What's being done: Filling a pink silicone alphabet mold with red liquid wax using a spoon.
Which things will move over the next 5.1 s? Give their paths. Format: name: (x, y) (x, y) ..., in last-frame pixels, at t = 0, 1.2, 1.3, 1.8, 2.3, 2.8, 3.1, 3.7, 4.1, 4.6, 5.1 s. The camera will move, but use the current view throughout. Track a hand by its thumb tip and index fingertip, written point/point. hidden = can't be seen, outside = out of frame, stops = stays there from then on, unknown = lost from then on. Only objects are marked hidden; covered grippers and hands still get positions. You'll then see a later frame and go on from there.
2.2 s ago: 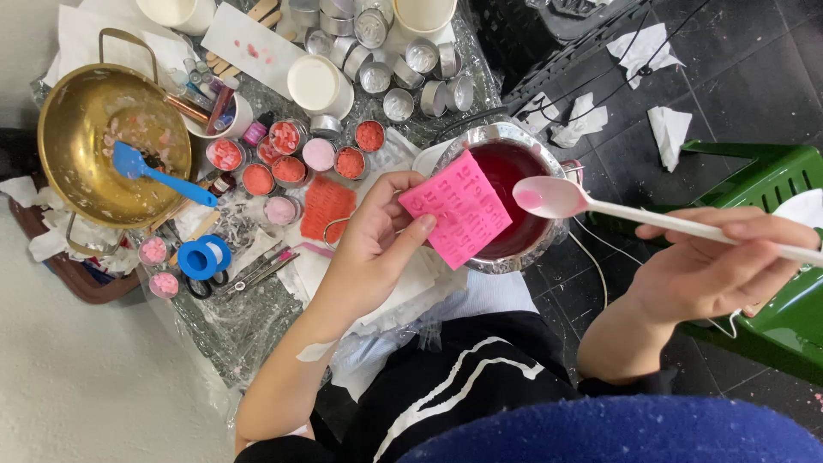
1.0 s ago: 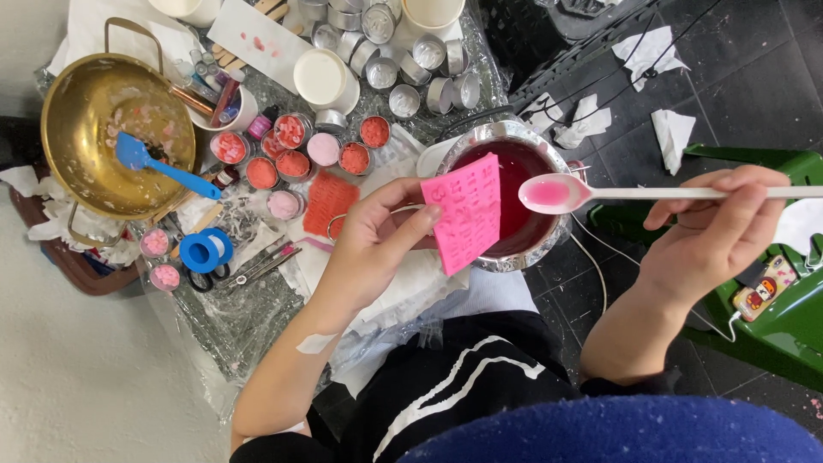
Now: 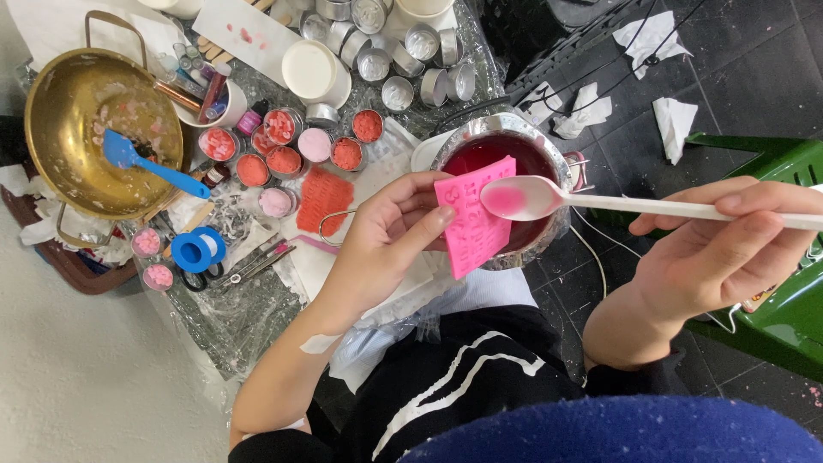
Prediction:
long white plastic spoon: (649, 206) (642, 225) (644, 224) (643, 228) (650, 225) (624, 191) (611, 188) (674, 201) (646, 198) (639, 206) (636, 216)
left hand: (444, 214)/(454, 184) (449, 213)/(459, 187) (449, 214)/(459, 186) (449, 217)/(458, 188) (447, 215)/(457, 187) (442, 217)/(451, 187) (440, 215)/(449, 188) (443, 213)/(445, 169) (450, 214)/(448, 165) (451, 215)/(446, 162) (447, 214)/(436, 156)
right hand: (775, 224)/(741, 197) (766, 260)/(742, 221) (776, 262)/(751, 223) (769, 273)/(742, 232) (805, 278)/(761, 236) (656, 182)/(637, 184) (643, 171)/(622, 180) outside/(763, 201) (786, 204)/(736, 190) (778, 220)/(744, 196) (773, 243)/(741, 213)

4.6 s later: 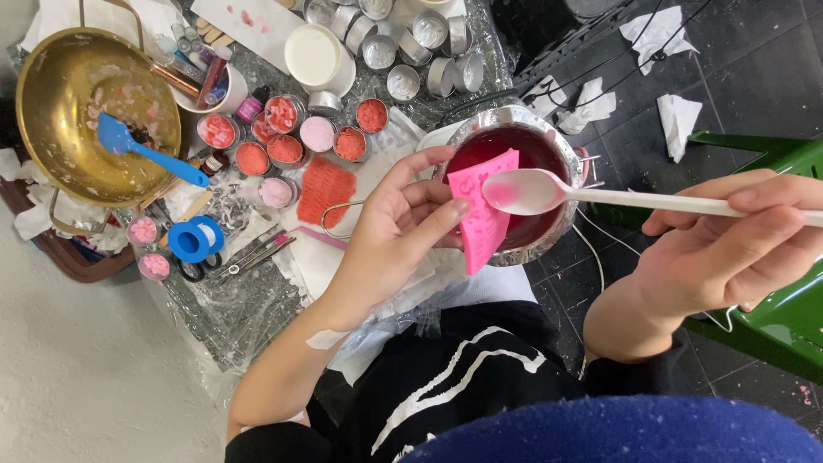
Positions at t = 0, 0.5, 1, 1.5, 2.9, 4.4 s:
long white plastic spoon: (649, 201) (647, 211) (648, 205) (645, 212) (641, 239) (645, 196)
right hand: (793, 217)/(756, 192) (789, 240)/(754, 209) (797, 240)/(760, 203) (790, 252)/(759, 217) (788, 315)/(722, 262) (681, 191)/(658, 178)

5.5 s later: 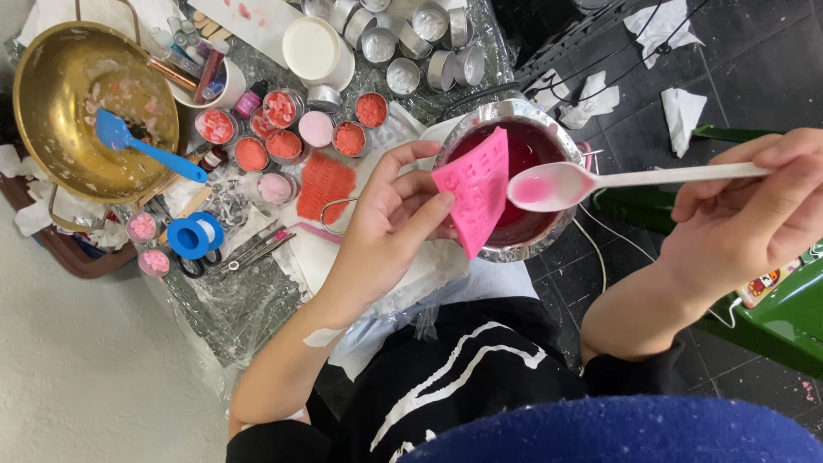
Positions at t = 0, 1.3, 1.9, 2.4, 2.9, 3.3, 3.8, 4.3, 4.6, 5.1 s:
long white plastic spoon: (656, 177) (646, 188) (647, 196) (648, 202) (647, 210) (647, 223) (642, 228) (673, 207) (685, 188) (669, 173)
left hand: (446, 200)/(440, 149) (456, 205)/(452, 158) (458, 207)/(453, 158) (461, 208)/(453, 157) (461, 207)/(453, 157) (461, 207)/(453, 157) (458, 207)/(450, 158) (458, 204)/(454, 157) (455, 204)/(459, 167) (431, 193)/(441, 168)
right hand: (817, 167)/(749, 172) (801, 191)/(739, 172) (798, 208)/(735, 190) (805, 221)/(738, 202) (800, 243)/(744, 208) (798, 271)/(734, 222) (789, 285)/(734, 231) outside/(788, 204) outside/(789, 194) (724, 163)/(687, 168)

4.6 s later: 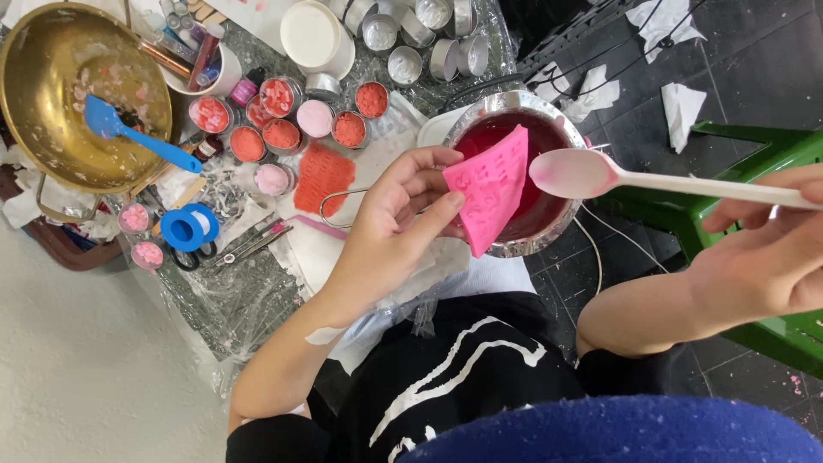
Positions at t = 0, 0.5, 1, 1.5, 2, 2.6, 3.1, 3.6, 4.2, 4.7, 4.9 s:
pink silicone alphabet mold: (487, 189) (472, 174) (465, 156) (468, 173) (466, 179) (463, 174) (447, 179) (266, 212) (290, 221) (450, 206) (467, 202)
long white plastic spoon: (688, 185) (677, 171) (668, 160) (681, 163) (641, 166) (663, 157) (606, 141) (611, 155) stops
pink tweezers: (321, 228) (321, 228) (321, 228) (321, 228) (321, 228) (321, 228) (321, 228) (354, 238) (386, 265) (563, 197) (566, 195)
left hand: (457, 198)/(462, 161) (433, 187)/(443, 162) (429, 179)/(413, 137) (437, 201)/(425, 181) (432, 201)/(424, 150) (433, 201)/(425, 149) (425, 205)/(408, 151) (261, 245)/(221, 202) (281, 255)/(247, 209) (430, 237)/(414, 180) (447, 232)/(436, 173)
right hand: outside/(793, 192) (731, 160)/(692, 164) (734, 162)/(687, 158) (747, 167)/(700, 160) (667, 163)/(643, 155) (713, 144)/(681, 153) (639, 129)/(708, 84) (389, 250)/(383, 247) (391, 272)/(403, 261) (563, 213)/(571, 193) (569, 204)/(576, 185)

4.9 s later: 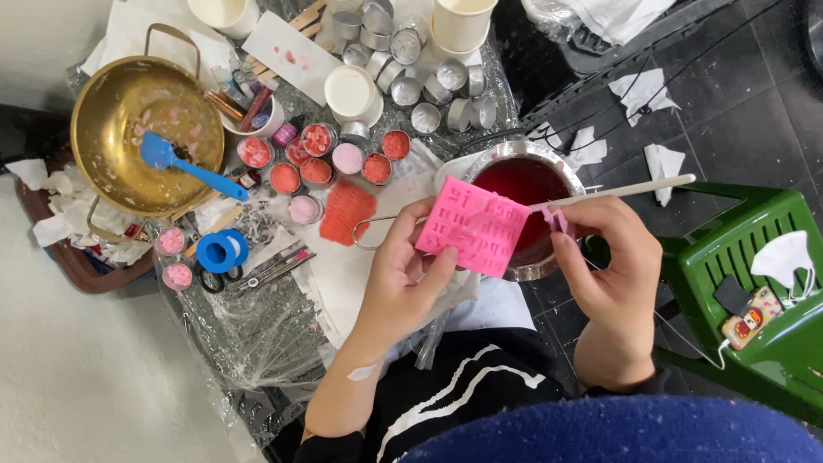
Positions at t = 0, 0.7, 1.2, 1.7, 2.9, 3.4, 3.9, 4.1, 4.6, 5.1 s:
pink silicone alphabet mold: (472, 226) (479, 225) (479, 226) (479, 229) (427, 234) (307, 248) (381, 242) (421, 227) (458, 207) (465, 213)
long white plastic spoon: (595, 197) (595, 197) (595, 197) (595, 197) (595, 197) (595, 197) (595, 197) (595, 197) (627, 198) (659, 213)
pink tweezers: (554, 219) (544, 224) (543, 222) (535, 224) (549, 209) hidden hidden hidden (340, 253) (340, 253)
left hand: (455, 251)/(447, 202) (463, 252)/(455, 205) (462, 253)/(454, 206) (461, 256)/(453, 209) (410, 264)/(398, 211) (306, 283)/(285, 245) (364, 272)/(355, 236) (403, 254)/(396, 208) (439, 223)/(433, 179) (448, 233)/(436, 181)
right hand: (557, 230)/(562, 212) (558, 218)/(561, 210) (560, 220)/(568, 208) (552, 224)/(556, 211) (559, 224)/(565, 208) (386, 285)/(377, 272) (601, 248)/(597, 238) (707, 191)/(731, 172) (710, 197)/(672, 206) (792, 233)/(736, 225)

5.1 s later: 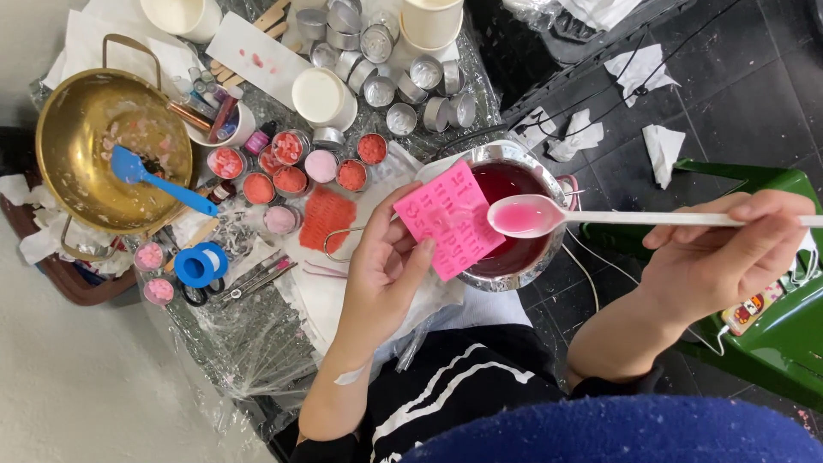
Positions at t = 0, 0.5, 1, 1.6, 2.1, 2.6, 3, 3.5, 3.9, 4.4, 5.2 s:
pink silicone alphabet mold: (449, 220) (454, 230) (454, 233) (444, 232) (431, 227) (425, 224) (433, 228) (439, 232) stops
long white plastic spoon: (649, 219) (633, 227) (634, 231) (639, 223) (571, 211) (627, 211) (617, 222) (614, 226) (612, 229) (610, 231) (614, 242)
left hand: (432, 242)/(417, 187) (434, 251)/(421, 194) (434, 252)/(423, 197) (425, 255)/(415, 209) (413, 252)/(400, 210) (410, 252)/(391, 207) (418, 256)/(400, 210) (422, 260)/(405, 213) stops
right hand: (792, 226)/(733, 217) (799, 257)/(739, 230) (807, 259)/(745, 228) (803, 245)/(745, 228) (646, 198)/(621, 204) (772, 215)/(721, 211) (784, 240)/(725, 222) (791, 258)/(734, 230) (794, 265)/(740, 233) (791, 278)/(745, 238) (796, 305)/(762, 251)

